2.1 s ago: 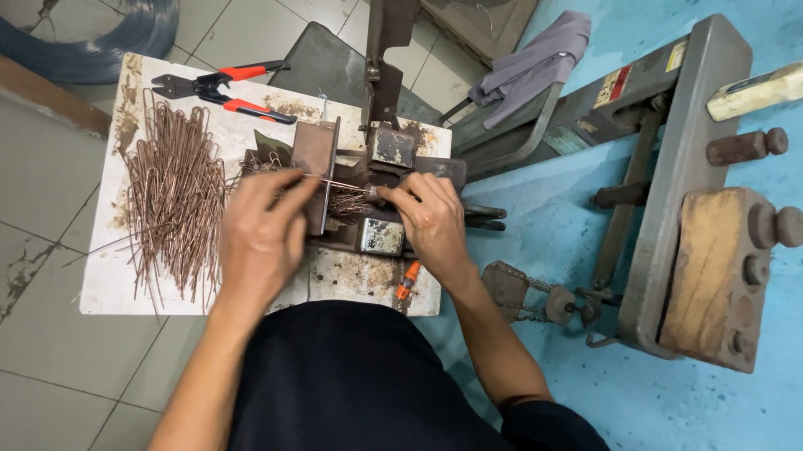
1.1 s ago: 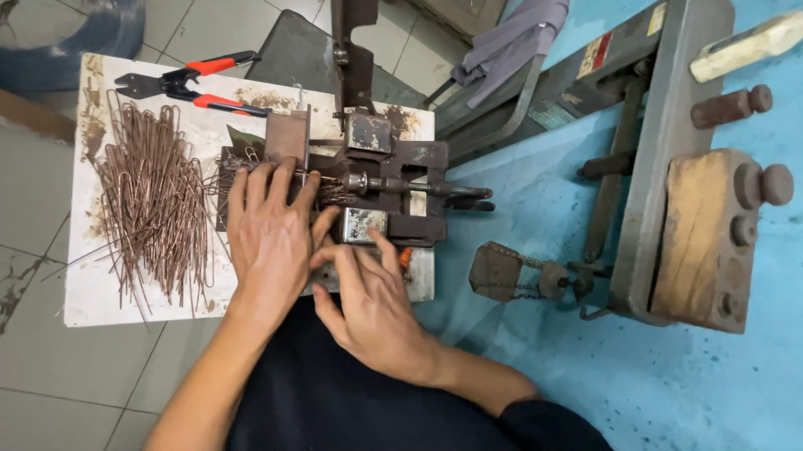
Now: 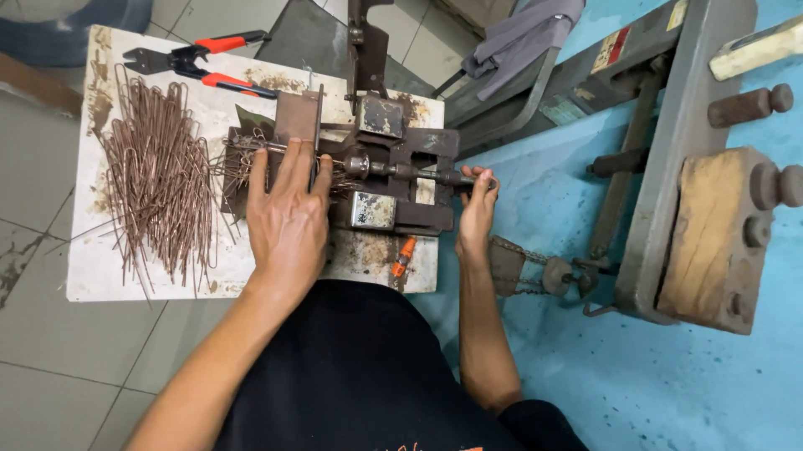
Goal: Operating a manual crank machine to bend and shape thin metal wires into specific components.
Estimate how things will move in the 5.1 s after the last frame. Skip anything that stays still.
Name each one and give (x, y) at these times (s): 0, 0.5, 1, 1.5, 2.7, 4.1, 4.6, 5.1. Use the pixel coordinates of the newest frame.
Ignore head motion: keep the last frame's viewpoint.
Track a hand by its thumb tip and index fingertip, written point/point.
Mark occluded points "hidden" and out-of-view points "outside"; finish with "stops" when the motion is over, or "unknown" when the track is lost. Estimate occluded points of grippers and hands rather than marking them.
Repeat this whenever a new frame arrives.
metal crank handle with shaft: (462, 179) (458, 178) (457, 179) (460, 176) (486, 184) (486, 178) (504, 181) (511, 180)
hinged clamp lever with black grip: (366, 23) (366, 23) (366, 23) (366, 23) (366, 23) (366, 23) (366, 23) outside
left hand: (307, 194)/(328, 170) (310, 196)/(328, 170) (330, 194)/(330, 166) (316, 193)/(327, 165) (292, 202)/(327, 130) (311, 192)/(322, 127) (398, 126)/(398, 58) outside
right hand: (491, 174)/(476, 173) (492, 176)/(474, 176) (488, 172)/(468, 191) (491, 175)/(483, 176) (520, 199)/(537, 200) (520, 198)/(524, 162) (542, 208)/(550, 182) (537, 195)/(564, 178)

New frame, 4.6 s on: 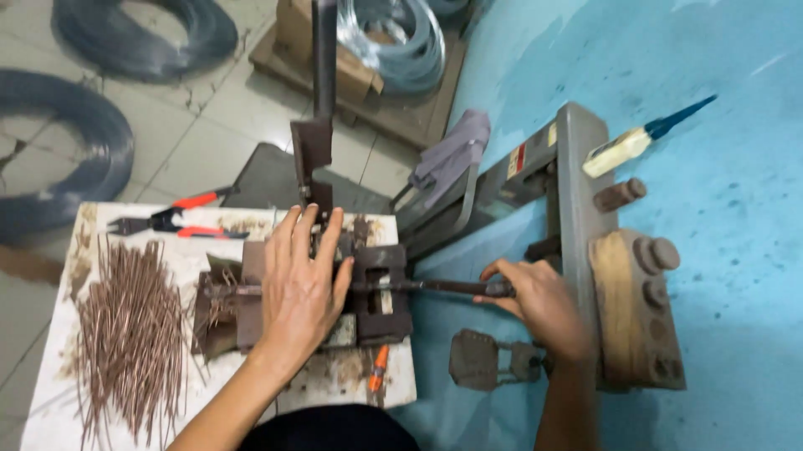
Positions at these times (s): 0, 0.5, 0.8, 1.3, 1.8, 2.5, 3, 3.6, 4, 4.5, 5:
metal crank handle with shaft: (445, 287) (450, 285) (454, 277) (443, 259) (420, 241) (436, 332) (453, 260) (411, 273) (432, 328) (450, 251) (421, 280)
hinged clamp lever with black grip: (319, 125) (327, 68) (342, 90) (350, 297) (346, 303) stops
left hand: (347, 260)/(338, 214) (363, 101)/(303, 37) (373, 94)/(343, 75) (414, 360)/(383, 369) (391, 382)/(372, 395) (381, 376)/(367, 390) (381, 375)/(366, 389) (383, 375)/(365, 388) (384, 377)/(363, 386) stops
right hand: (482, 305)/(482, 282) (474, 295)/(492, 278) (474, 283)/(493, 267) (462, 244)/(478, 223) (428, 209)/(424, 192) (469, 386)/(455, 375) (491, 244)/(490, 221) (410, 277)/(407, 267) (448, 398)/(457, 390) (477, 235)/(487, 225) (409, 289)/(409, 283)

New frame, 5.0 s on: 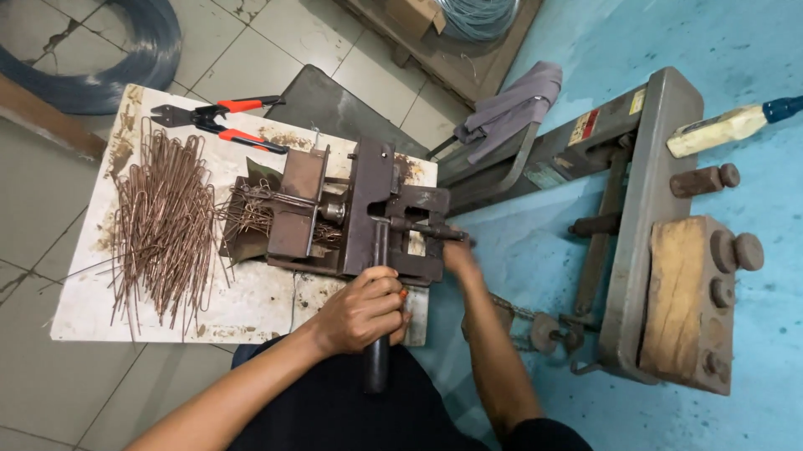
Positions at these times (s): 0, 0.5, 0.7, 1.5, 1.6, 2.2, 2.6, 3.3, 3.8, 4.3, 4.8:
metal crank handle with shaft: (452, 234) (478, 281) (500, 244) (454, 253) (450, 276) (501, 215) (457, 239) (500, 242) (473, 197) (454, 243) (458, 283)
left hand: (415, 318)/(394, 321) (415, 309)/(390, 320) (423, 322)/(398, 322) (414, 321)/(393, 326) (414, 321)/(393, 325) (423, 321)/(397, 323) (422, 320)/(396, 324) (430, 326)/(401, 329) (431, 325)/(408, 325) (423, 316)/(401, 325) (420, 311)/(398, 322)
right hand: (438, 241)/(438, 235) (501, 349)/(497, 340) (542, 273)/(553, 259) (437, 296)/(436, 290) (445, 328)/(443, 320) (543, 204)/(555, 198) (452, 233)/(449, 225) (557, 264)/(560, 262) (481, 167)/(489, 155) (443, 275)/(441, 255) (446, 339)/(459, 335)

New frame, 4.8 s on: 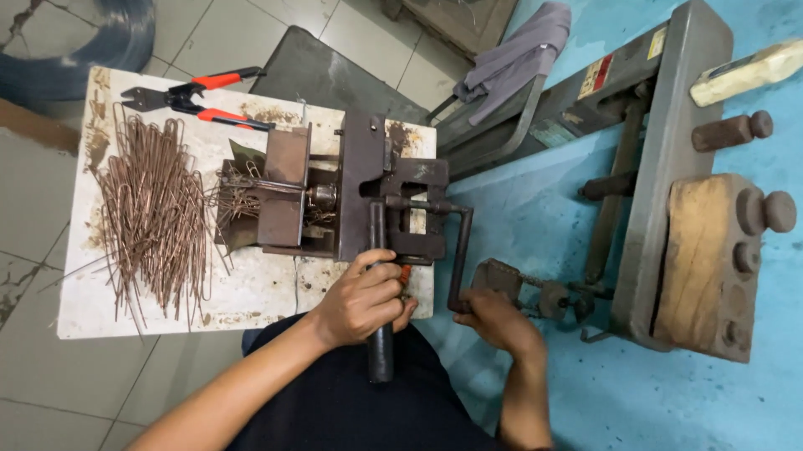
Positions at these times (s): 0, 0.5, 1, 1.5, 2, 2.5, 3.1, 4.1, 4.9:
metal crank handle with shaft: (460, 254) (472, 256) (500, 217) (455, 243) (442, 206) (448, 208) (455, 208) (464, 209) (465, 208)
hinged clamp lever with black grip: (378, 215) (373, 217) (381, 221) (373, 207) (389, 132) (357, 14) stops
U-shaped copper wire: (281, 187) (281, 187) (281, 187) (281, 187) (281, 187) (281, 187) hidden (300, 181) (291, 182)
left hand: (416, 296)/(395, 308) (416, 296)/(388, 310) (420, 301)/(395, 313) (417, 287)/(365, 309) (430, 207)/(415, 140) (453, 205)/(467, 174) (324, 199)/(327, 192) (370, 192)/(376, 180) (326, 218)/(323, 200)
right hand: (450, 313)/(464, 307) (488, 329)/(490, 308) (555, 236)/(559, 229) (438, 286)/(446, 293) (452, 232)/(446, 205) (469, 198)/(451, 203) (494, 199)/(471, 200) (499, 201)/(489, 199) (395, 224)/(400, 194)

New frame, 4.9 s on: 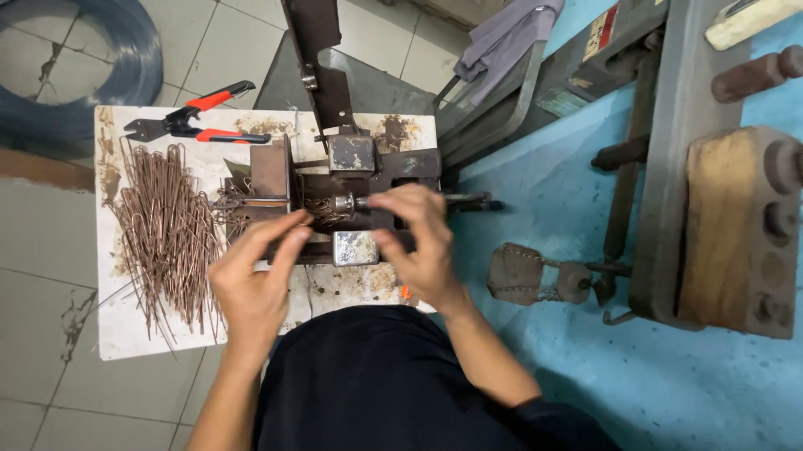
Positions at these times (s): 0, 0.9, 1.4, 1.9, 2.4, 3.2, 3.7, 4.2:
U-shaped copper wire: hidden hidden hidden hidden hidden (175, 192) (255, 217) (313, 204)
left hand: (306, 233)/(301, 215) (276, 234)/(272, 213) (245, 231)/(243, 212) (200, 231)/(184, 220) (197, 222)/(199, 216) (169, 192)/(169, 185) (204, 211)/(184, 210) (297, 215)/(297, 206)
right hand: (375, 231)/(378, 199) (341, 193)/(337, 189) (325, 201)/(315, 196) (323, 207)/(309, 205) (327, 208)/(313, 208) (329, 206)/(316, 206) (296, 248)/(300, 209) (337, 196)/(332, 195)

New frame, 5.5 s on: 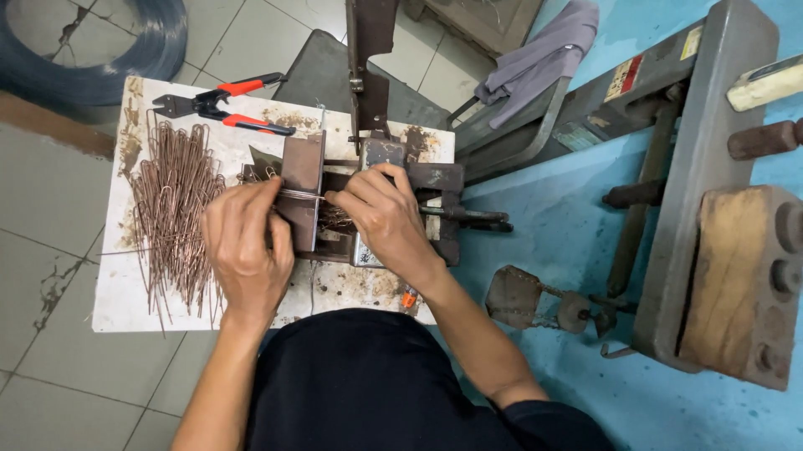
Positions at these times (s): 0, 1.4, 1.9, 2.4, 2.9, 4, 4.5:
metal crank handle with shaft: (479, 217) (479, 217) (479, 217) (466, 212) (479, 232) (503, 226) (514, 236)
hinged clamp lever with black grip: (369, 31) (369, 31) (369, 31) (369, 31) (369, 31) (369, 31) outside
U-shaped copper wire: (301, 194) (282, 193) (284, 190) (284, 192) (279, 191) (286, 192) hidden
left hand: (266, 206)/(278, 184) (346, 234)/(330, 192) (295, 246)/(332, 194) (294, 249)/(334, 196) (286, 252)/(319, 179) (407, 149)/(402, 71) outside
right hand: (337, 199)/(337, 209) (330, 310)/(341, 286) (499, 220)/(518, 208) (487, 208)/(479, 203) (464, 249)/(481, 229) (529, 260)/(530, 225) (542, 280)/(542, 244)

